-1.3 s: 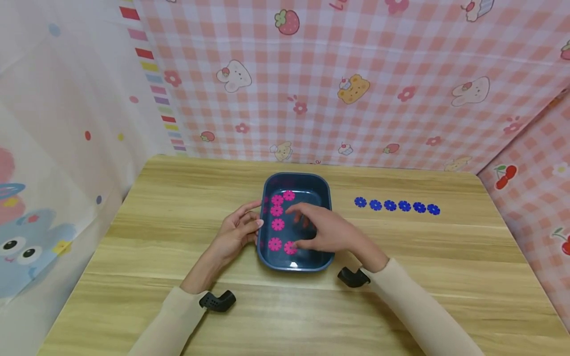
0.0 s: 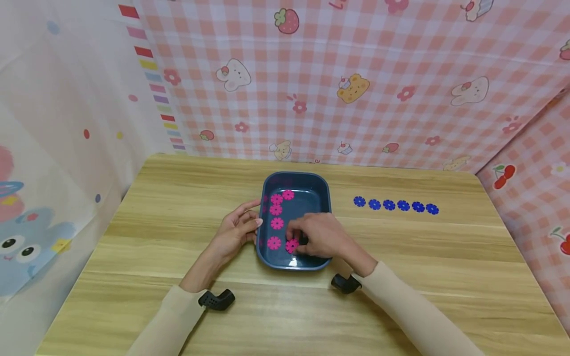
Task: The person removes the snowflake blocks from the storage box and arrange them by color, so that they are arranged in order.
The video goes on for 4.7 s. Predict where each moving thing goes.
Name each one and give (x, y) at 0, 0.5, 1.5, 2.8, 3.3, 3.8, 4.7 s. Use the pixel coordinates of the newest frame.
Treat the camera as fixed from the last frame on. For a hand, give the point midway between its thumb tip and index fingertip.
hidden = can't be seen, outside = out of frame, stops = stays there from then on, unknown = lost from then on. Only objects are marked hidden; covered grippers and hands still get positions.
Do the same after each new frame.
pink snowflake block: (292, 246) (288, 241) (294, 222) (347, 210) (358, 218) stops
right hand: (290, 242) (288, 236) (296, 219) (345, 208) (358, 215) (362, 216) (359, 206)

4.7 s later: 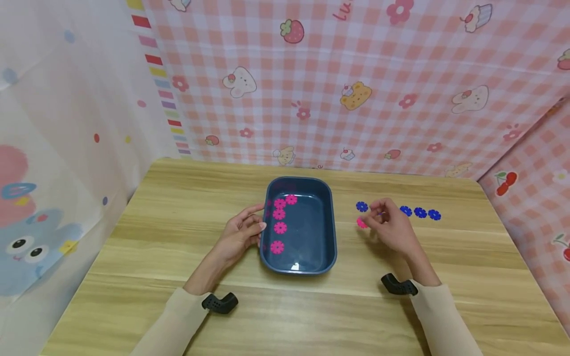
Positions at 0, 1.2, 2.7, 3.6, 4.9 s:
pink snowflake block: (277, 247) (277, 247) (277, 247) (277, 247) (283, 223)
right hand: (361, 211) (316, 210) (275, 241) (280, 239) (285, 220)

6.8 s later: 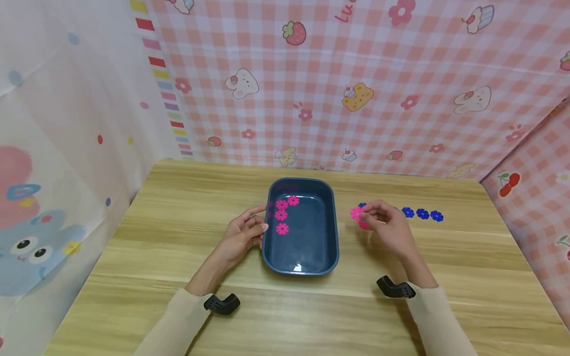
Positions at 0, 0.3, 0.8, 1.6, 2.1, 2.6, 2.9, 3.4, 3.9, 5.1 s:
pink snowflake block: (357, 215) (368, 217) (379, 222) stops
right hand: (357, 211) (366, 214) (379, 219) (382, 222) (378, 211) (359, 205) (348, 203) (326, 205) (301, 213) (281, 225)

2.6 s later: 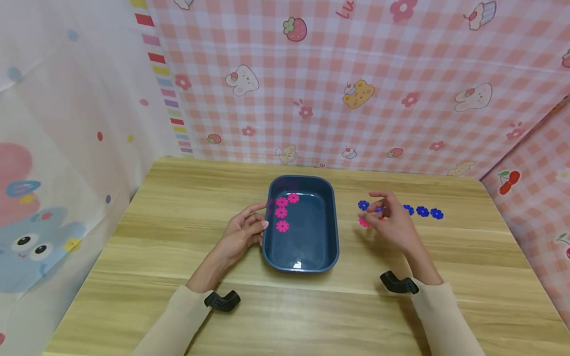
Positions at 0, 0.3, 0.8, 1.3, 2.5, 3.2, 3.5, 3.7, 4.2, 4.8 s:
right hand: (359, 203) (348, 201) (326, 203) (301, 211) (281, 223) (283, 225) (284, 225) (284, 225) (286, 225) (291, 226)

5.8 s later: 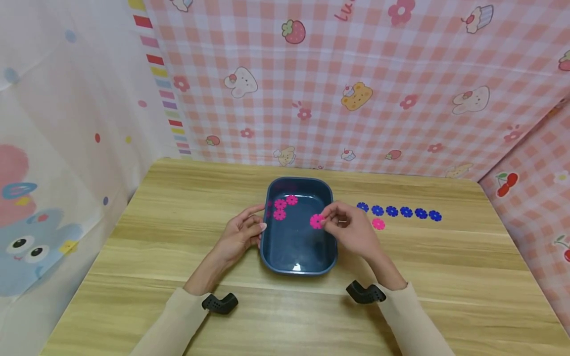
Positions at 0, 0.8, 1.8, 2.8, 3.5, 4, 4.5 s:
pink snowflake block: (317, 222) (355, 213) (389, 220) (394, 225) stops
right hand: (319, 219) (355, 209) (387, 216) (393, 223) (388, 212) (370, 203) (351, 193)

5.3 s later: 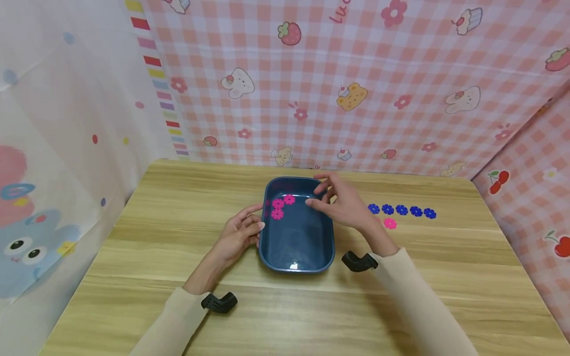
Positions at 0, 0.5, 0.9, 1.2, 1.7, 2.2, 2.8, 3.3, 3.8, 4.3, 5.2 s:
pink snowflake block: (277, 215) (277, 215) (277, 215) (277, 215) (277, 215) (277, 215) (279, 216) (280, 215) (277, 207) (281, 195) (301, 193)
right hand: (308, 189) (292, 191) (283, 195) (278, 200) (277, 208) (276, 212) (278, 214) (281, 211) (278, 204) (281, 193) (301, 191)

